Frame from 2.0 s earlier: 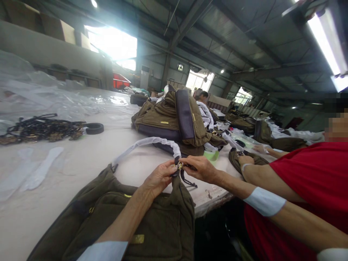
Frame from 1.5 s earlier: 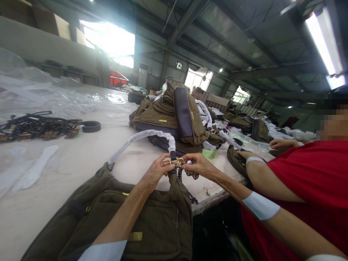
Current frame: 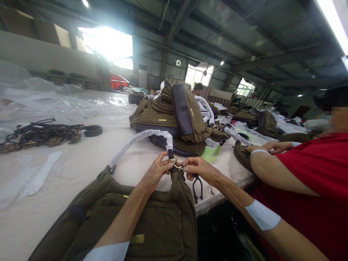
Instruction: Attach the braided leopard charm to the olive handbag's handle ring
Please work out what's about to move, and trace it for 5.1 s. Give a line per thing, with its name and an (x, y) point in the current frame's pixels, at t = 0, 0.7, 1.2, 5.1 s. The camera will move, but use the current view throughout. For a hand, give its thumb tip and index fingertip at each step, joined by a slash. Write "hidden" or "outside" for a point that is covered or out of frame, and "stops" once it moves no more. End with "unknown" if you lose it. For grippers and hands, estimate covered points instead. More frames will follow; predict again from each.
olive handbag with wrapped handle: (128, 221) (127, 222) (127, 222) (121, 215)
left hand: (175, 162)/(173, 156) (175, 163)/(172, 156) (174, 164)/(171, 158) (163, 163)/(159, 161)
right hand: (183, 169)/(183, 169) (180, 172)/(184, 172) (178, 172)/(180, 175) (105, 138)/(110, 139)

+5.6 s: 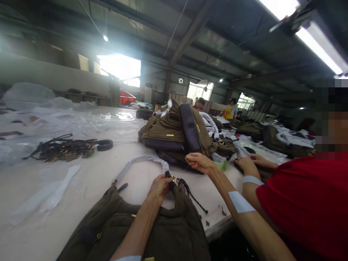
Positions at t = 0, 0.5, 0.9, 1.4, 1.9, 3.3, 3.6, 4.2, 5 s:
olive handbag with wrapped handle: (137, 231) (137, 233) (137, 231) (137, 228) (136, 228) (137, 225) stops
thin plastic loop fastener: hidden hidden hidden (190, 182) (191, 179) (184, 172) (184, 174) (182, 177) (182, 177)
right hand: (187, 159)/(188, 159) (197, 175)/(196, 175) (186, 172)/(185, 174) (194, 181)/(193, 184) (194, 178)/(192, 180) (188, 173)/(185, 174) (187, 174)/(185, 176) (184, 177)/(184, 179) (184, 177)/(184, 179)

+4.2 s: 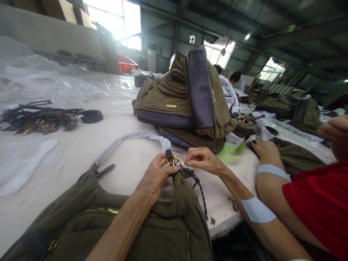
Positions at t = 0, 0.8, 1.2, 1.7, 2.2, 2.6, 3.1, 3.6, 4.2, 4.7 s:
braided leopard charm: (194, 178) (194, 178) (191, 177) (189, 178) (192, 182) (192, 182) (190, 181) (187, 182) (183, 178) (184, 179)
olive handbag with wrapped handle: (114, 228) (113, 229) (113, 230) (112, 234) (91, 248) (88, 252) (90, 254) (101, 246) (111, 234) (112, 235)
left hand: (180, 168)/(172, 157) (180, 167)/(172, 157) (180, 167)/(173, 156) (182, 170)/(175, 155) (182, 172)/(178, 153) (183, 171)/(177, 152) (183, 168)/(180, 154) (178, 167)/(178, 158) (171, 170)/(172, 168) (174, 168)/(175, 170)
right hand: (186, 164)/(185, 165) (186, 163)/(186, 165) (186, 166)/(188, 169) (185, 167)/(186, 170) (189, 165)/(192, 170) (188, 170)/(191, 174) (185, 169)/(189, 172) (180, 168)/(184, 173) (176, 165)/(179, 172) (179, 166)/(182, 173)

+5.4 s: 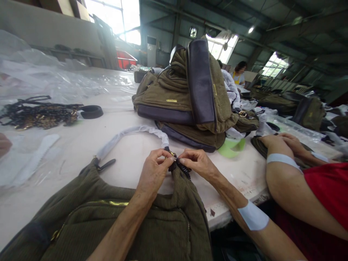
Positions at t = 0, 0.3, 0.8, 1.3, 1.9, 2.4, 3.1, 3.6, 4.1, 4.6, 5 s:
thin plastic loop fastener: hidden hidden (175, 155) (177, 153) hidden hidden (184, 147) (185, 147) (183, 153) (180, 152) (183, 151)
left hand: (175, 157)/(172, 161) (178, 157)/(173, 160) (171, 154)/(168, 158) (174, 152)/(170, 155) (177, 154)/(174, 157) (177, 153)/(174, 155) (180, 158)/(173, 152) (179, 156)/(172, 151) (178, 156)/(171, 151) (180, 155)/(174, 152) (178, 160)/(178, 154)
right hand: (179, 161)/(178, 163) (179, 160)/(178, 164) (181, 158)/(179, 157) (184, 155)/(181, 153) (178, 160)/(177, 160) (176, 162)/(176, 162) (188, 149)/(188, 152) (186, 151)/(186, 151) (186, 154)/(183, 155) (182, 151)/(180, 155) (184, 151)/(183, 153)

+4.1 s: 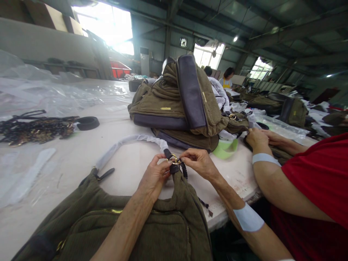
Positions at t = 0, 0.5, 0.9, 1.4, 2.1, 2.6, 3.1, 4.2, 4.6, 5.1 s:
olive handbag with wrapped handle: (117, 229) (118, 230) (118, 228) (117, 226) (118, 224) (119, 224) (118, 225) (121, 223) stops
thin plastic loop fastener: (179, 157) (176, 157) (179, 156) (184, 149) (183, 157) (180, 158) hidden (171, 154) (175, 153) (184, 147)
left hand: (175, 161)/(167, 157) (176, 160)/(170, 158) (174, 164)/(174, 159) (176, 162)/(173, 155) (175, 161)/(172, 155) (176, 162)/(173, 155) (174, 160)/(169, 151) (169, 154)/(167, 155) (166, 151)/(163, 153) (157, 148)/(152, 152)
right hand: (182, 158)/(179, 160) (178, 156)/(177, 160) (179, 155)/(179, 158) (185, 151)/(186, 154) (185, 156)/(185, 159) (182, 157)/(182, 160) (176, 157)/(176, 160) (174, 155)/(173, 158) (182, 156)/(179, 151) (191, 144)/(193, 145)

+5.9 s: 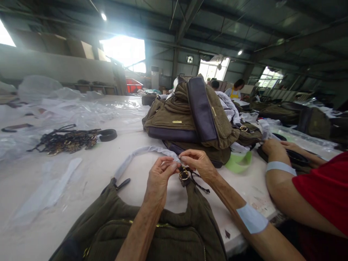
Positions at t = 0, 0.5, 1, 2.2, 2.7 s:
braided leopard charm: (195, 178) (195, 178) (195, 178) (208, 178) (220, 191)
left hand: (178, 163)/(174, 160) (182, 166)/(176, 161) (182, 167)/(175, 162) (183, 168)/(181, 171) (181, 171)/(178, 170)
right hand: (181, 158)/(179, 158) (184, 160)/(182, 161) (184, 163)/(181, 163) (197, 174)/(192, 170) (210, 170)/(208, 169)

